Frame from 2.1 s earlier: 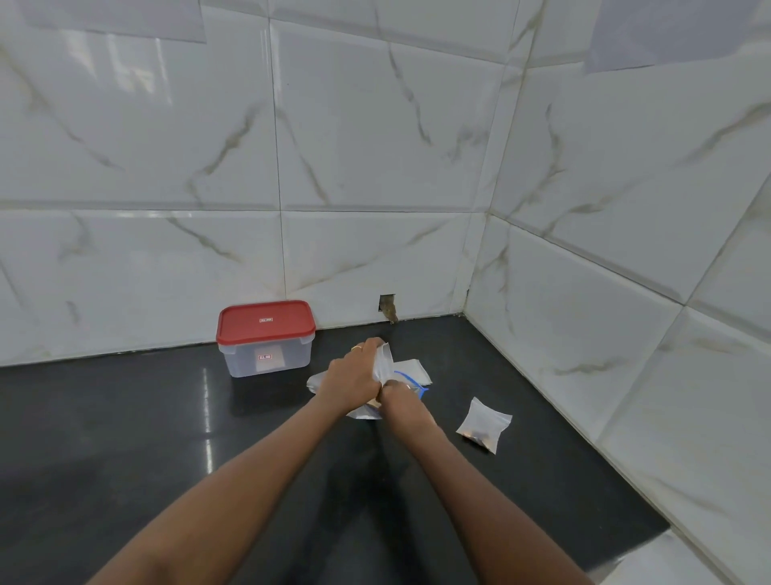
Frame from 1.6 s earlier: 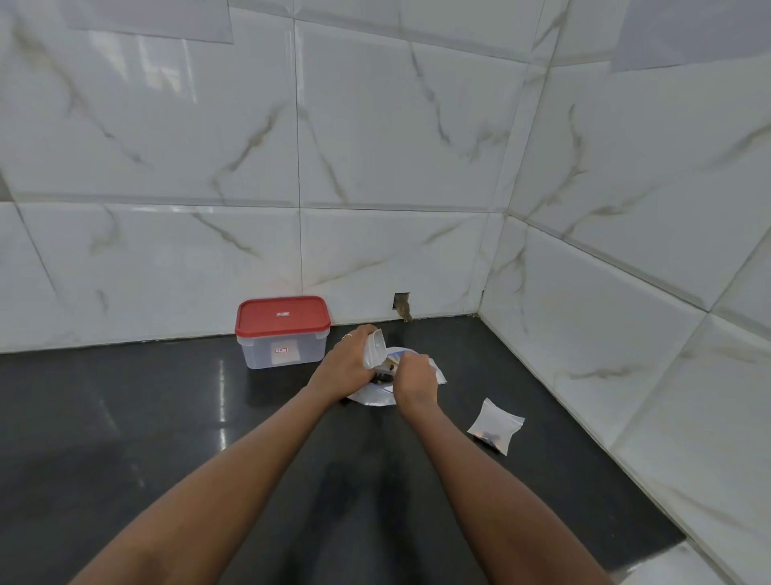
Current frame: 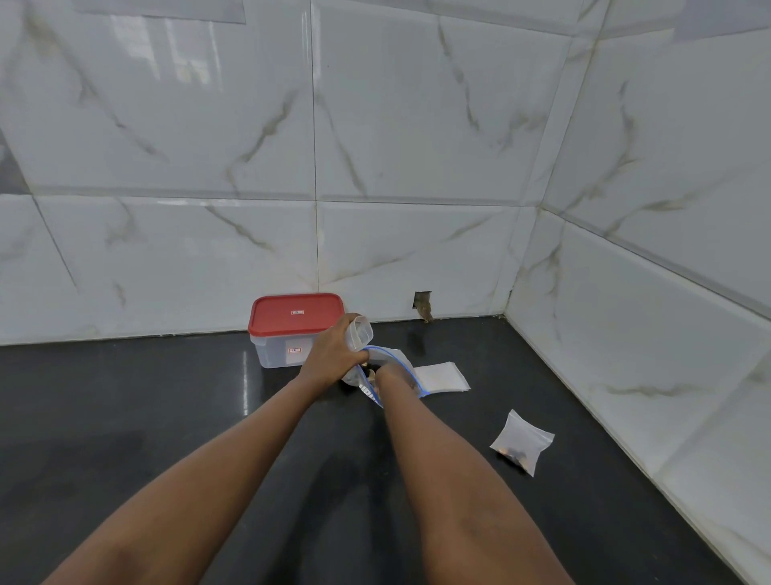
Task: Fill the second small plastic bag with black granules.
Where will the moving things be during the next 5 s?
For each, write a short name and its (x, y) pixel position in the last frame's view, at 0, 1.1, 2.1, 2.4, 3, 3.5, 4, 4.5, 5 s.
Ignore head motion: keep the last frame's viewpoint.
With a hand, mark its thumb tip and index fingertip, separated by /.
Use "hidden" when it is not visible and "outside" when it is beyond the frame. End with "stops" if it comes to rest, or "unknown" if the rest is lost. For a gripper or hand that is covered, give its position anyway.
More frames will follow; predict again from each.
large clear bag with blue zipper: (376, 368) (367, 365) (367, 375) (367, 380) (371, 381) (380, 377) (390, 374) (396, 380) (388, 400)
small clear plastic bag: (359, 334) (352, 333) (362, 334) (363, 340) (368, 341) (373, 336) (379, 336) (381, 346) (383, 347)
small wooden spoon: (372, 378) hidden hidden (370, 375) (371, 378) (390, 373) (432, 378) (422, 340) (393, 338)
left hand: (369, 352)/(361, 318) (360, 352)/(355, 318) (367, 355)/(364, 320) (369, 362)/(366, 324) (371, 363)/(372, 327) (382, 358)/(372, 319) (393, 352)/(377, 317) (406, 365)/(387, 331) (408, 361)/(383, 331)
right hand: (380, 361)/(373, 359) (342, 371)/(353, 374) (370, 365)/(371, 376) (378, 364)/(379, 368) (381, 364)/(380, 357) (412, 370)/(410, 366) (476, 377)/(462, 378) (471, 340)/(455, 341) (416, 326)/(405, 319)

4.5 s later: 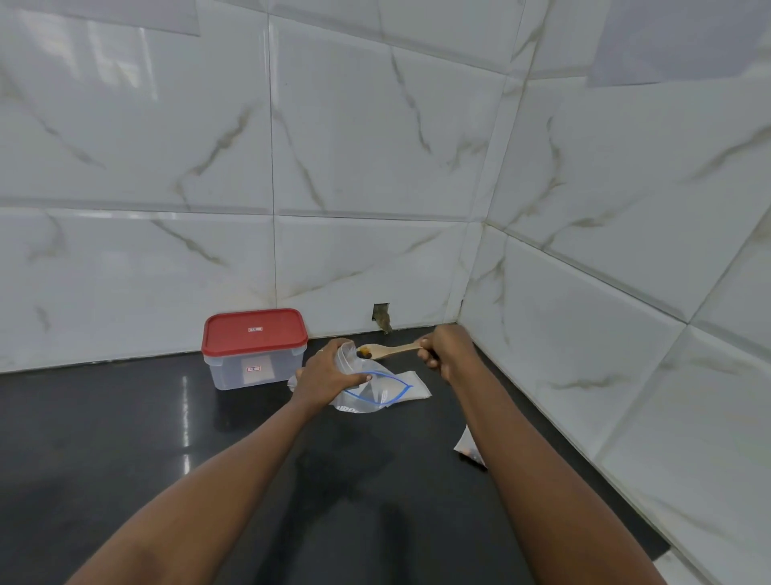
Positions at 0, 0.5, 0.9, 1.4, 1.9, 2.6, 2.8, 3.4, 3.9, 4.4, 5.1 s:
large clear bag with blue zipper: (363, 391) (356, 412) (356, 417) (365, 407) (353, 384) (353, 386) (351, 384) (356, 377) (361, 380) (375, 383) (382, 391)
small clear plastic bag: (347, 358) (348, 359) (364, 371) (366, 378) (331, 362) (341, 362) (339, 360) (343, 353) (350, 349) (355, 349) (358, 360)
small wooden spoon: (388, 350) (360, 349) (410, 345) (392, 396) hidden hidden hidden (353, 380) (371, 380) (390, 380) (388, 348)
left hand: (372, 375)/(352, 343) (375, 371)/(347, 343) (385, 395)/(366, 351) (373, 388)/(366, 364) (342, 366)/(338, 350) (342, 385)/(346, 353) (344, 380)/(347, 353) (350, 369)/(352, 340) (357, 368)/(353, 334) (365, 370)/(357, 334) (378, 384)/(364, 349)
right hand: (433, 347)/(420, 349) (382, 336)/(371, 330) (444, 327)/(432, 328) (429, 374)/(415, 379) (354, 423)/(345, 431) (388, 382)/(384, 376) (365, 379)/(364, 381) (347, 373)/(354, 377) (363, 373)/(361, 372) (415, 379)/(407, 380) (419, 328)/(413, 340)

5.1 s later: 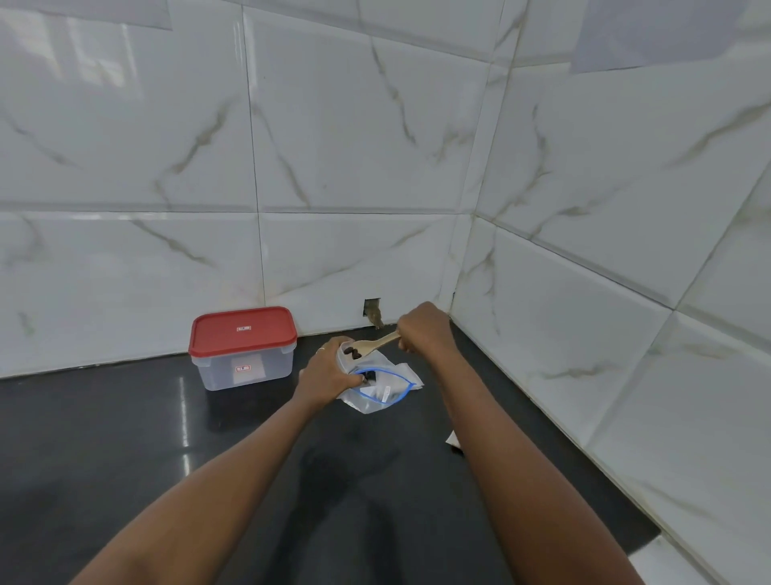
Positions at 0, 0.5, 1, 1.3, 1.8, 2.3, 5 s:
large clear bag with blue zipper: (372, 387) (372, 384) (363, 370) (347, 382) (345, 387) (346, 377) (338, 381)
small clear plastic bag: (347, 357) (345, 352) (341, 364) (325, 364) (331, 366) (328, 357) (322, 362)
small wooden spoon: (376, 344) (365, 331) (355, 368) (350, 386) hidden hidden hidden
left hand: (367, 380)/(353, 345) (360, 370)/(348, 341) (359, 365)/(353, 357) (345, 365)/(339, 357) (348, 367)/(340, 355) (342, 358)/(336, 342) (331, 363)/(331, 342)
right hand: (406, 323)/(401, 335) (391, 312)/(382, 317) (364, 382)/(362, 387) (360, 378)/(360, 379) (348, 373)/(358, 380) (355, 376)/(356, 374) unknown

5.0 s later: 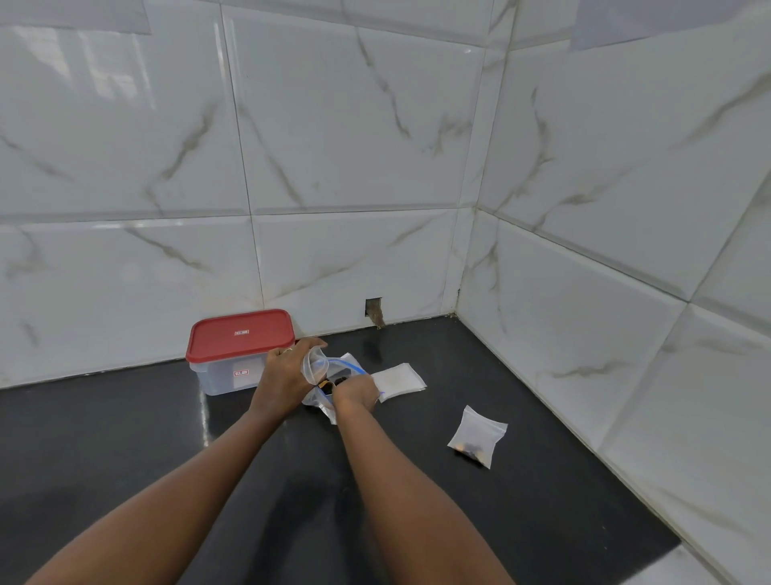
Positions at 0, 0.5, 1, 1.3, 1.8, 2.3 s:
large clear bag with blue zipper: (331, 385) (349, 390) (357, 391) (346, 396) (333, 404) (334, 393)
small clear plastic bag: (314, 365) (338, 355) (341, 360) (329, 375) (311, 387) (315, 380)
small wooden spoon: hidden (356, 379) (372, 388) (351, 399) (331, 408) hidden
left hand: (324, 366)/(323, 344) (348, 362)/(340, 335) (354, 368)/(345, 340) (346, 379)/(341, 359) (333, 389)/(325, 366) (333, 391)/(328, 362)

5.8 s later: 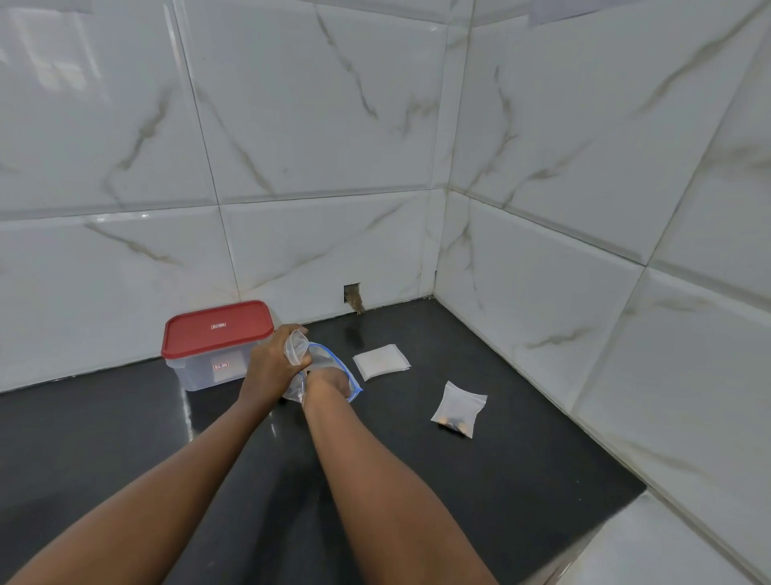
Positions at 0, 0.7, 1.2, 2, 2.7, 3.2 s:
large clear bag with blue zipper: (318, 372) (323, 381) (337, 374) stops
small clear plastic bag: (295, 347) (314, 343) (317, 327) (320, 338) stops
small wooden spoon: hidden (331, 373) (366, 369) (364, 321) (324, 323) (355, 357)
left hand: (306, 355)/(302, 331) (325, 353)/(315, 329) (338, 341)/(313, 310) (338, 352)/(321, 325) (338, 347)/(313, 324) (331, 342)/(319, 327)
right hand: (317, 368)/(317, 366) (354, 376)/(358, 376) (402, 370)/(390, 367) (413, 317)/(395, 322) (354, 316)/(338, 305) (375, 325)/(372, 326)

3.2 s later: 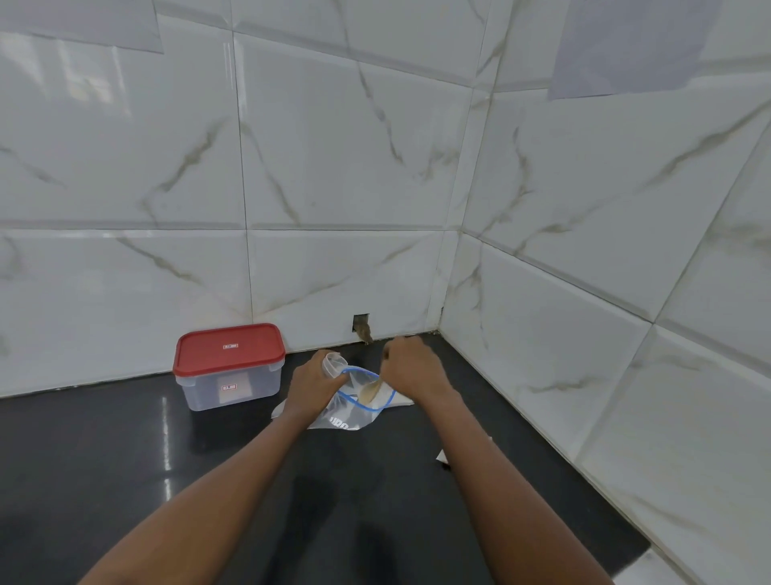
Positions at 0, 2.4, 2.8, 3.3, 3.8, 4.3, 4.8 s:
large clear bag with blue zipper: (346, 405) (347, 406) (354, 404) (362, 403) (365, 404) stops
small clear plastic bag: (334, 364) (335, 378) (349, 366) (346, 366) (348, 365) (356, 371) (354, 368)
small wooden spoon: (371, 390) hidden hidden (383, 394) (419, 374) (375, 356) (382, 351)
left hand: (345, 371)/(333, 355) (343, 383)/(343, 367) (355, 367)/(348, 356) (358, 371)/(346, 355) (361, 383)/(347, 351) (374, 386)/(356, 355) (370, 384)/(350, 352)
right hand: (393, 359)/(389, 359) (347, 383)/(347, 400) (383, 386)/(385, 385) (416, 391)/(408, 396) (460, 372)/(451, 376) (402, 339)/(397, 343) (402, 338)/(400, 343)

